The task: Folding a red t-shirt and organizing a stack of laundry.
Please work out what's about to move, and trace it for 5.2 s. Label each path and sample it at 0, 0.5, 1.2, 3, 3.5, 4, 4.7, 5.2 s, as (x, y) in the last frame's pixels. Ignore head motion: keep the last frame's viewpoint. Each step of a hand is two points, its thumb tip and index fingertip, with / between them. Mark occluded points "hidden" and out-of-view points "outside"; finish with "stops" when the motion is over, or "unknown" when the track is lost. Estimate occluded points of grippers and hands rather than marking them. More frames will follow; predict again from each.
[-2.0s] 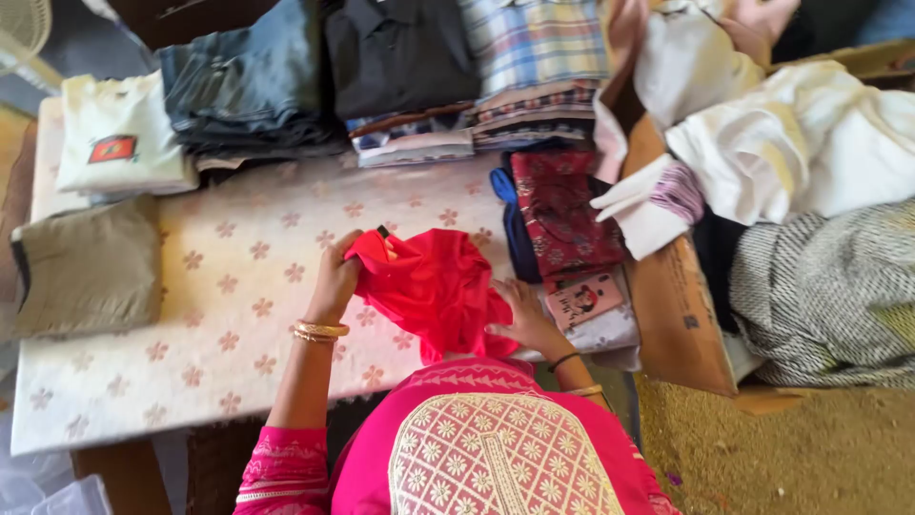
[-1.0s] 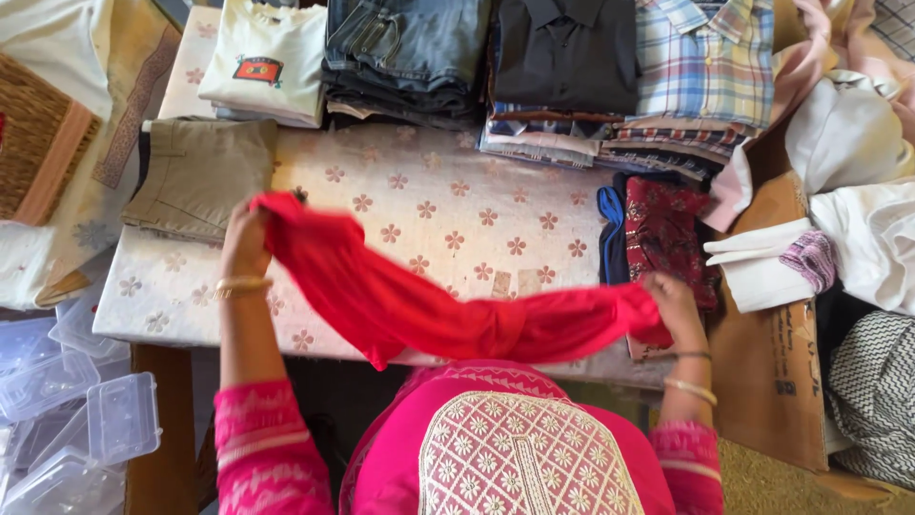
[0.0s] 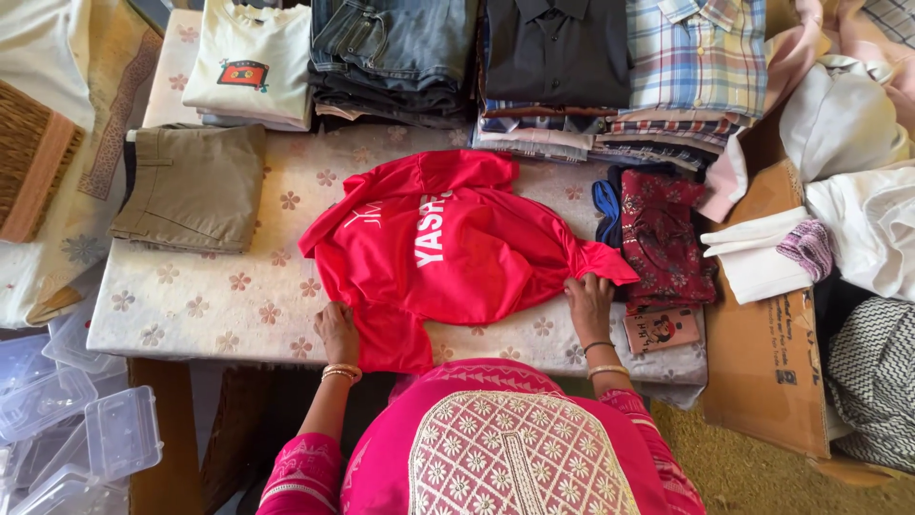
red t-shirt with white lettering: (460, 250) (461, 267) (468, 257) (467, 258) (467, 258) (467, 258) (468, 267) (460, 229)
left hand: (349, 312)/(344, 308) (306, 304)/(300, 304) (404, 302)/(400, 273) (407, 308)/(398, 280) (408, 305)/(400, 275) (399, 294)/(396, 278) (367, 182)/(355, 176) (379, 214)/(366, 189)
right hand: (565, 292)/(566, 285) (583, 361)/(588, 361) (574, 309)/(585, 292) unknown

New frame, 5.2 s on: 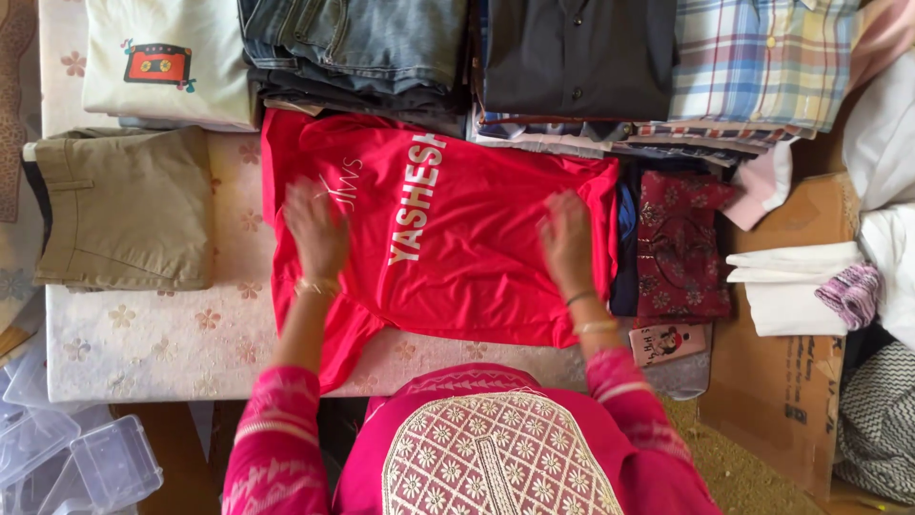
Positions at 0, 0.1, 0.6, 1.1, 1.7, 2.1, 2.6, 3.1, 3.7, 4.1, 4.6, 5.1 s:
red t-shirt with white lettering: (440, 232) (440, 232) (427, 229) (420, 250) (438, 269) (444, 260) (436, 244) (436, 244) (436, 244) (441, 242) (429, 245) (429, 235)
left hand: (342, 211)/(320, 183) (373, 264)/(358, 231) (291, 318)/(281, 327) (232, 352)/(234, 365) (278, 231)/(249, 212) (298, 162)/(281, 157) (334, 213)/(302, 188) (325, 300)/(285, 283) (260, 310)/(255, 317) (305, 329)/(283, 336) (282, 365)/(280, 367) (273, 319)/(282, 318)
right hand: (543, 220)/(550, 198) (501, 278)/(498, 250) (570, 330)/(584, 303) (593, 349)/(600, 345) (572, 259)/(604, 230) (612, 211)/(624, 207) (553, 205)/(559, 193) (569, 256)/(591, 229) (569, 284)/(591, 258) (568, 350)/(574, 325) (603, 331)/(597, 320) (613, 273)/(612, 268)

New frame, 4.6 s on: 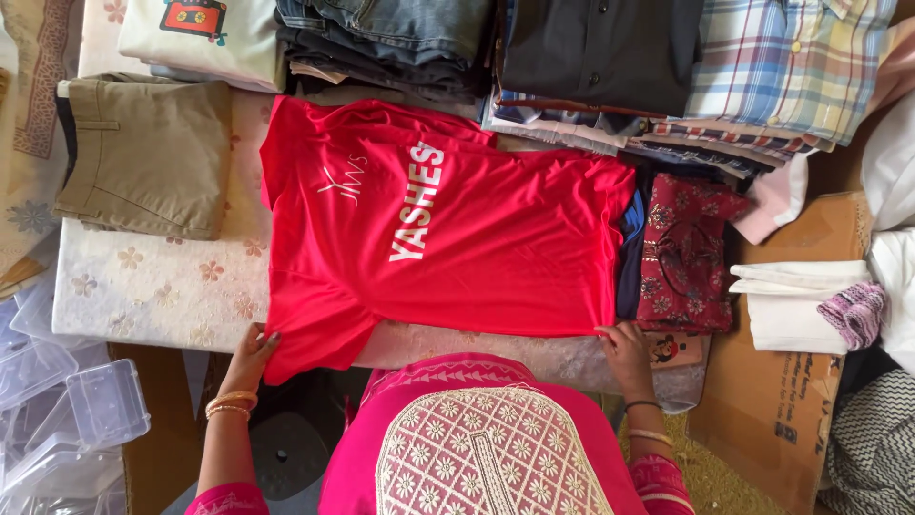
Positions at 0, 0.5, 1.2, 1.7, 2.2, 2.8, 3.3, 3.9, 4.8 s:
red t-shirt with white lettering: (440, 229) (441, 217) (461, 191) (441, 191) (437, 196) (420, 210) (414, 205) (423, 206) (426, 203)
left hand: (280, 331)/(278, 334) (278, 282)/(287, 283) (296, 228)/(270, 220) (291, 226)/(278, 224) (247, 226)/(232, 222) (370, 253)/(354, 222) (424, 257)/(411, 220) stops
right hand: (602, 337)/(598, 325) (619, 279)/(619, 273) (616, 254)/(637, 223) (575, 278)/(575, 264) (607, 279)/(604, 274) (582, 277)/(617, 254) (570, 275)/(582, 271) (578, 278)/(584, 259) (583, 299)/(595, 280)

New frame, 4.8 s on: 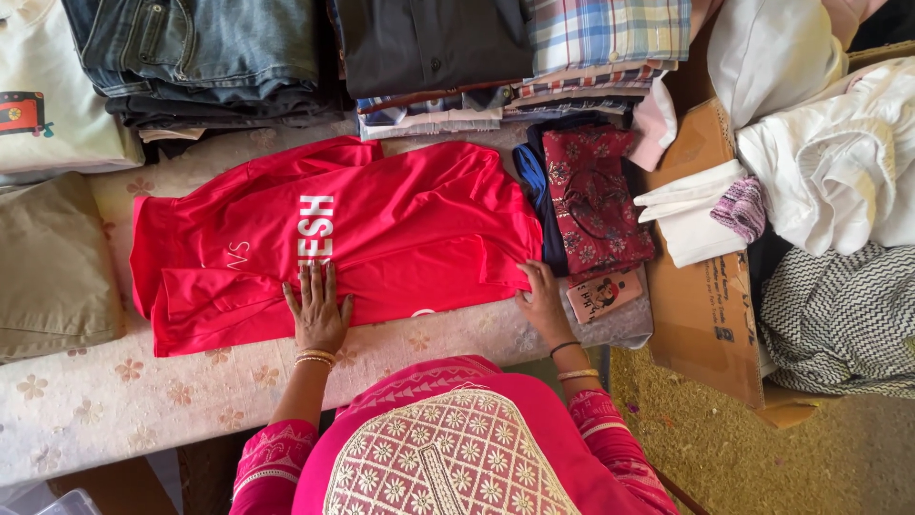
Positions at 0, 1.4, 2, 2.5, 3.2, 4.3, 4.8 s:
red t-shirt with white lettering: (337, 246) (346, 252) (346, 252) (348, 261) (352, 266) stops
left hand: (351, 296)/(327, 263) (354, 293)/(331, 260) (259, 346)/(228, 323) (246, 318)/(230, 312) (246, 319)/(235, 314) (208, 354)/(199, 341) (205, 366)/(189, 347)
right hand: (517, 288)/(522, 267) (481, 289)/(477, 270) (490, 287)/(500, 255) (487, 278)/(489, 264) (390, 298)/(390, 295) (309, 332)/(298, 324) (327, 311)/(324, 306)

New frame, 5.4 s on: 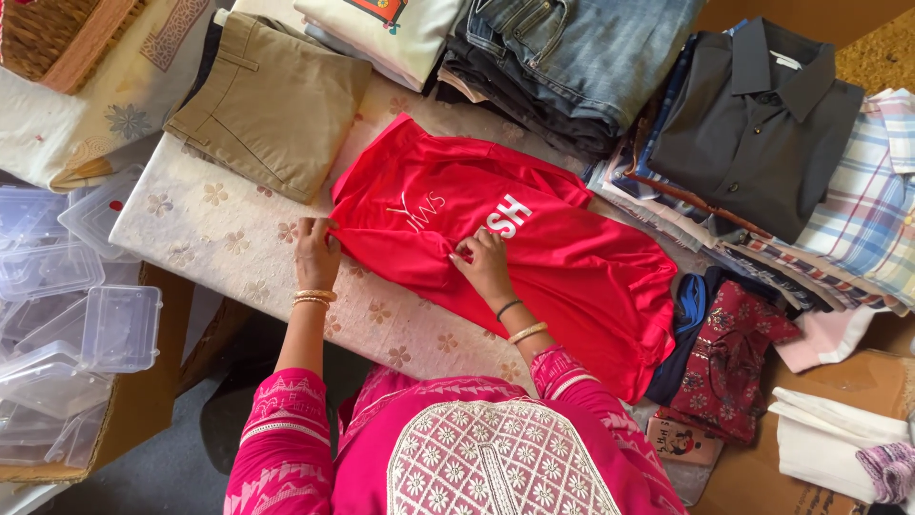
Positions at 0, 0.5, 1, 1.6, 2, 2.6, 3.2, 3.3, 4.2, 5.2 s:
red t-shirt with white lettering: (508, 255) (508, 256) (511, 256) (510, 249) (510, 251) (507, 251) (496, 253) (498, 251) (482, 268) (479, 265)
left hand: (331, 235)/(333, 225) (350, 244)/(348, 236) (363, 246)/(360, 230) (385, 246)/(380, 232) (429, 265)/(412, 224) (328, 225)/(292, 219) (338, 219)/(325, 209) (334, 215)/(323, 204) (407, 271)/(394, 238) (425, 272)/(408, 234)
right hand: (451, 254)/(462, 245) (453, 269)/(463, 271) (439, 260)/(448, 253) (464, 258)/(469, 249) (454, 269)/(460, 230) (612, 377)/(638, 376) (620, 375)/(645, 376) (617, 372)/(627, 378) (644, 363)/(662, 350) (648, 331)/(664, 328)

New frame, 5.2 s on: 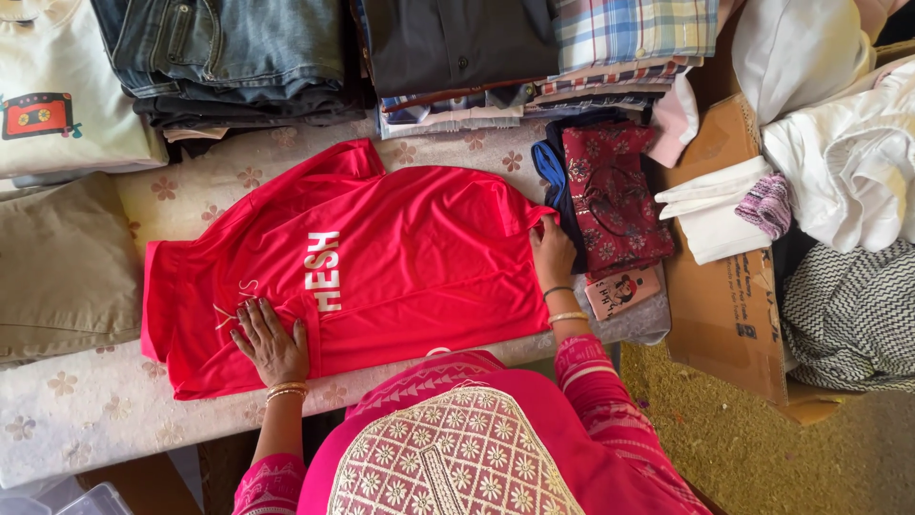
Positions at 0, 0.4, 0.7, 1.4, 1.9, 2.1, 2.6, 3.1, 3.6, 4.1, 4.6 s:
red t-shirt with white lettering: (350, 275) (351, 274) (352, 278) (352, 278) (355, 288) (356, 297) (368, 305) (360, 309) (367, 316) (366, 316) (376, 313)
left hand: (299, 319)/(258, 298) (299, 318)/(259, 297) (298, 318)/(257, 298) (256, 264)/(235, 249) (250, 211)/(248, 206) (231, 262)/(230, 256) (285, 233)/(252, 219) (234, 267)/(237, 267) (251, 358)/(229, 360) (218, 314)/(188, 315) (210, 279)/(202, 285)
right hand: (532, 228)/(545, 215) (553, 210)/(559, 201) (459, 284)/(453, 260) (500, 224)/(509, 193) (531, 208)/(524, 198) (549, 233)/(538, 219) (511, 265)/(516, 237) (525, 262)/(523, 254) (525, 281)/(520, 263) (535, 291)/(536, 287) (533, 268)/(534, 263)

